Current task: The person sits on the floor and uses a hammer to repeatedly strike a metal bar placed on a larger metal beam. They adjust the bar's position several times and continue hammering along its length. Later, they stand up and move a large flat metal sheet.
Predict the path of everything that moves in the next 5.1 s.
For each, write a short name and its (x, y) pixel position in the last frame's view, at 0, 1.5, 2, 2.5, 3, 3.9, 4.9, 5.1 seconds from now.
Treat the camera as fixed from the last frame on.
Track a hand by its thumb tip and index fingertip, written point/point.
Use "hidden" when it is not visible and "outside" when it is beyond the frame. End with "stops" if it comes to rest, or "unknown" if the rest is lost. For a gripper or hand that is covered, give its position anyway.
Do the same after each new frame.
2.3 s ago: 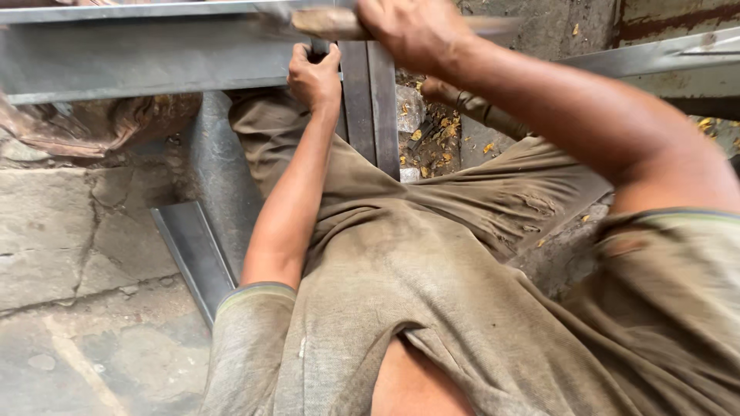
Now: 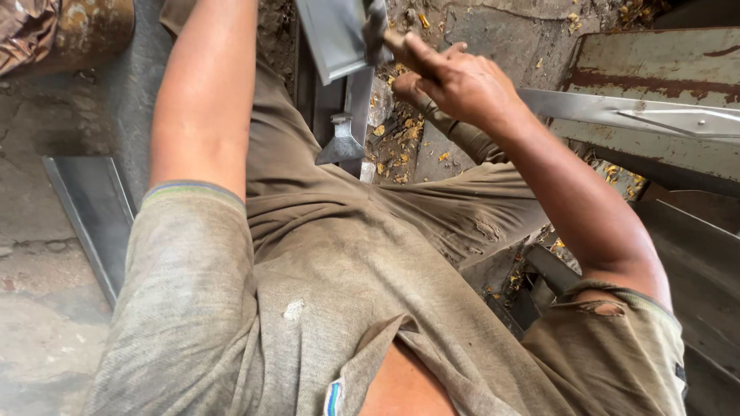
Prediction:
wooden-handled hammer: (405, 52) (413, 64) (450, 59) (511, 120) (489, 118) (497, 160) (416, 64) (394, 76)
short grey sheet-metal channel: hidden hidden hidden hidden (69, 275) (141, 225) hidden hidden
right hand: (418, 71)/(414, 10) (419, 101)/(422, 47) (450, 110)/(470, 56) (512, 103)/(513, 87) (475, 95)/(470, 84) (477, 132)/(472, 127) (414, 92)/(429, 59) (395, 121)/(403, 99)

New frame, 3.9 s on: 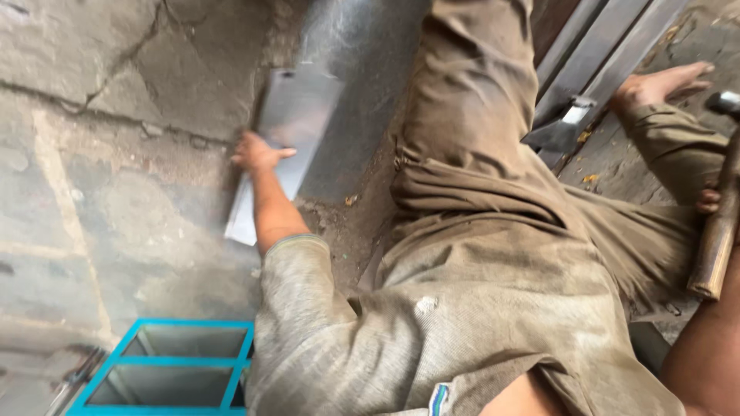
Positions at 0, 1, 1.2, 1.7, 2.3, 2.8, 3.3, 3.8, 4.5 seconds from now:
wooden-handled hammer: (721, 208) (637, 70) (595, 77) (600, 86) (600, 86) (600, 86) (600, 86) (600, 86) hidden
wide-bladed steel chisel: (560, 131) (560, 131) (570, 134) (608, 107) (550, 118) (550, 118) (550, 118) (550, 118) hidden
short grey sheet-metal channel: (283, 150) hidden hidden hidden hidden hidden hidden (401, 170) (401, 170)
left hand: (296, 156)/(242, 134) (543, 122)/(562, 67) (575, 156)/(631, 95) (700, 108)/(739, 67) (437, 78)/(422, 59) (438, 74)/(405, 29) outside outside unknown
right hand: (725, 169)/(708, 161) (625, 101)/(666, 69) (578, 126)/(595, 105) (619, 115)/(617, 99) outside outside outside outside unknown

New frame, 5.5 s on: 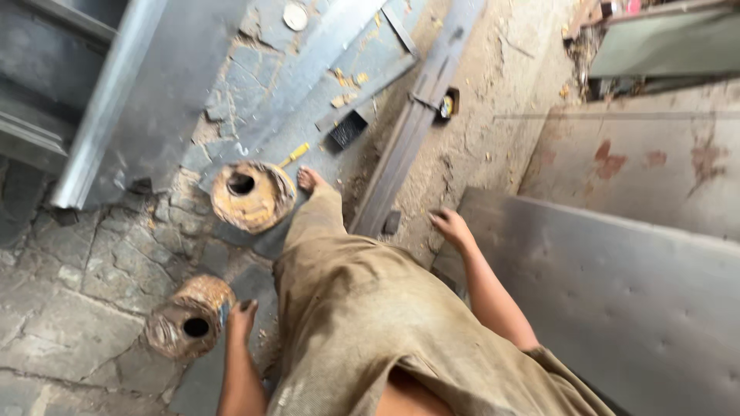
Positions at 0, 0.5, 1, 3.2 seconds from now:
long flat metal sheet: (314, 64) (314, 64) (314, 64) outside
left hand: (262, 288)/(252, 286) (234, 176)/(230, 176) (307, 160)/(308, 179) unknown
right hand: (428, 217)/(430, 213) (450, 167)/(450, 178) outside outside

